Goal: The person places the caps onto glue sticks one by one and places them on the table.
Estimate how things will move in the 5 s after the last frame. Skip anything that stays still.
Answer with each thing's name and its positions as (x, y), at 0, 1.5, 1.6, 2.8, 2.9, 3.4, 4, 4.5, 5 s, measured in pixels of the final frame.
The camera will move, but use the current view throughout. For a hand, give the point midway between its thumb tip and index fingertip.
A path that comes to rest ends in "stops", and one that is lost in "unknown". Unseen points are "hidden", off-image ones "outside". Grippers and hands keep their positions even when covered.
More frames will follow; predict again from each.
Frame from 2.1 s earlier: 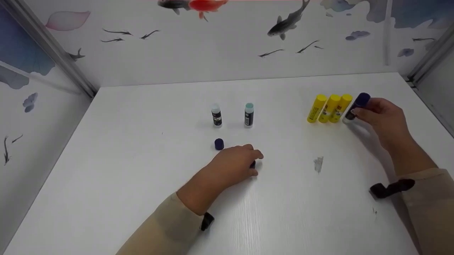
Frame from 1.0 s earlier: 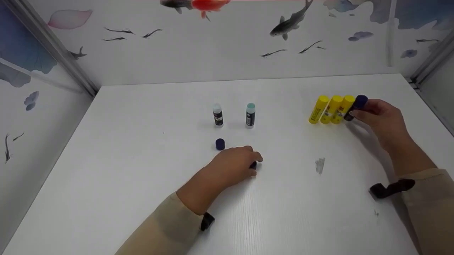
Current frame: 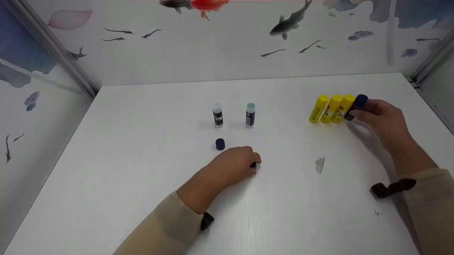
right hand: (355, 109) (357, 109) (359, 109) (365, 108) (364, 108) (356, 111) (337, 113) (317, 115) (299, 114)

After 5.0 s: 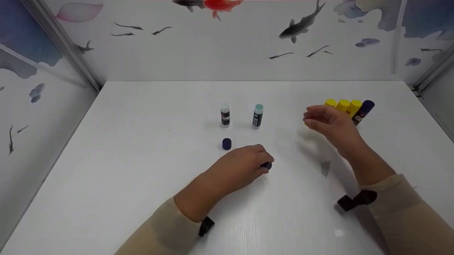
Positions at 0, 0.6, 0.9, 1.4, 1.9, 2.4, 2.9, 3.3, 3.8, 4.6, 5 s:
dark blue glue stick with teal tip: (258, 116) (258, 116) (258, 116) (258, 116) (257, 117) (257, 116) (258, 116) (258, 116) (261, 117) (280, 125) (286, 129)
dark blue glue cap: (267, 166) (268, 165) (267, 166) (265, 167) (261, 167) (258, 169) (256, 170) (257, 170) (258, 171) (264, 171) (266, 171)
left hand: (272, 168) (272, 168) (272, 168) (269, 170) (266, 170) (262, 171) (260, 172) unknown
right hand: (307, 117) (290, 117) (281, 117) (270, 114) (262, 114) (258, 116) (259, 117) (259, 118) (261, 118) (279, 125) (286, 129)

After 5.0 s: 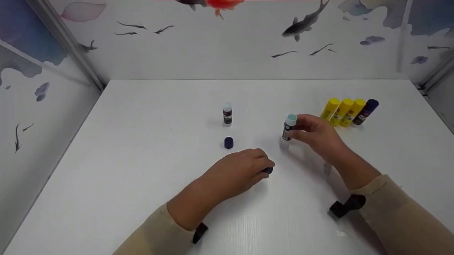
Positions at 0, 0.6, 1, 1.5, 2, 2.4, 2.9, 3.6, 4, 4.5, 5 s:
dark blue glue stick with teal tip: (289, 128) (300, 136) (303, 137) (310, 135) (308, 139) (307, 140) (305, 142) (303, 145) (300, 148) (297, 152) (294, 156)
dark blue glue cap: (268, 170) (272, 169) (276, 169) (272, 168) (267, 163) (268, 161) (269, 156) stops
left hand: (272, 172) (276, 171) (279, 171) (277, 170) (273, 167) (274, 165) (274, 160) stops
right hand: (289, 128) (299, 136) (301, 137) (308, 136) (306, 138) (304, 140) (304, 142) (301, 147) (298, 151) (295, 155) (293, 160)

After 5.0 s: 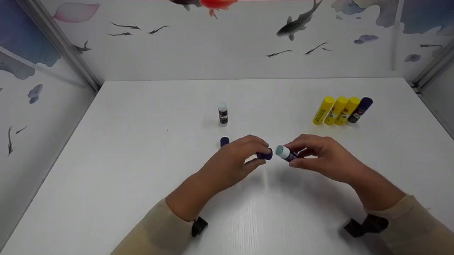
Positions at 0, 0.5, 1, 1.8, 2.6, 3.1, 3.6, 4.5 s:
dark blue glue stick with teal tip: (289, 155) (288, 160) (288, 162) (289, 164) (291, 164) stops
dark blue glue cap: (265, 154) (267, 155) (268, 157) (269, 160) (271, 162) (271, 163) (273, 165) (275, 165)
left hand: (270, 159) (272, 160) (273, 161) (275, 164) (277, 165) (277, 166) (278, 168) (280, 170)
right hand: (288, 159) (286, 163) (285, 165) (284, 166) (286, 167) stops

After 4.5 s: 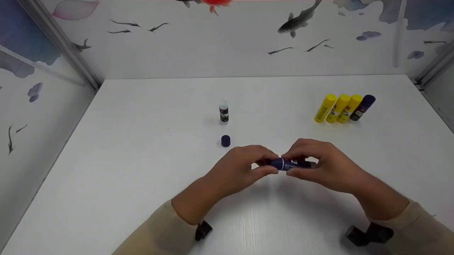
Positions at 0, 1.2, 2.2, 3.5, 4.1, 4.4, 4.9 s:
dark blue glue stick with teal tip: (294, 165) (297, 165) (296, 167) (297, 167) (298, 166) (298, 166) (305, 166)
dark blue glue cap: (277, 164) (279, 165) (278, 166) (278, 166) (280, 164) (281, 164) (286, 164)
right hand: (287, 168) (289, 170) (288, 172) (289, 171) (290, 170) (290, 170) (296, 171)

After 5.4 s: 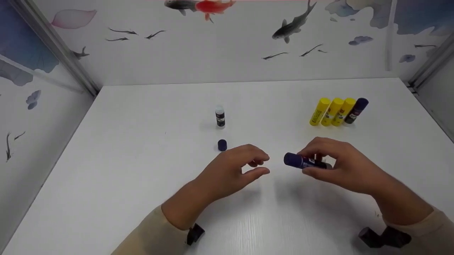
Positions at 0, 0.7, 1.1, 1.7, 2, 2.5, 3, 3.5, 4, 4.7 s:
dark blue glue stick with teal tip: (310, 164) (319, 152) (323, 147) (331, 139) (337, 134) (351, 125) (362, 119) (373, 115) (380, 114) (377, 112)
dark blue glue cap: (292, 160) (306, 146) (311, 141) (321, 132) (329, 125) (347, 110) (360, 103) (375, 99) (387, 100) (385, 103)
left hand: (271, 167) (257, 157) (253, 153) (248, 148) (247, 146) (244, 146) (242, 145) (240, 144) (238, 145) (237, 147)
right hand: (302, 167) (315, 154) (320, 149) (330, 140) (335, 136) (348, 121) (359, 114) (371, 109) (380, 110) (378, 111)

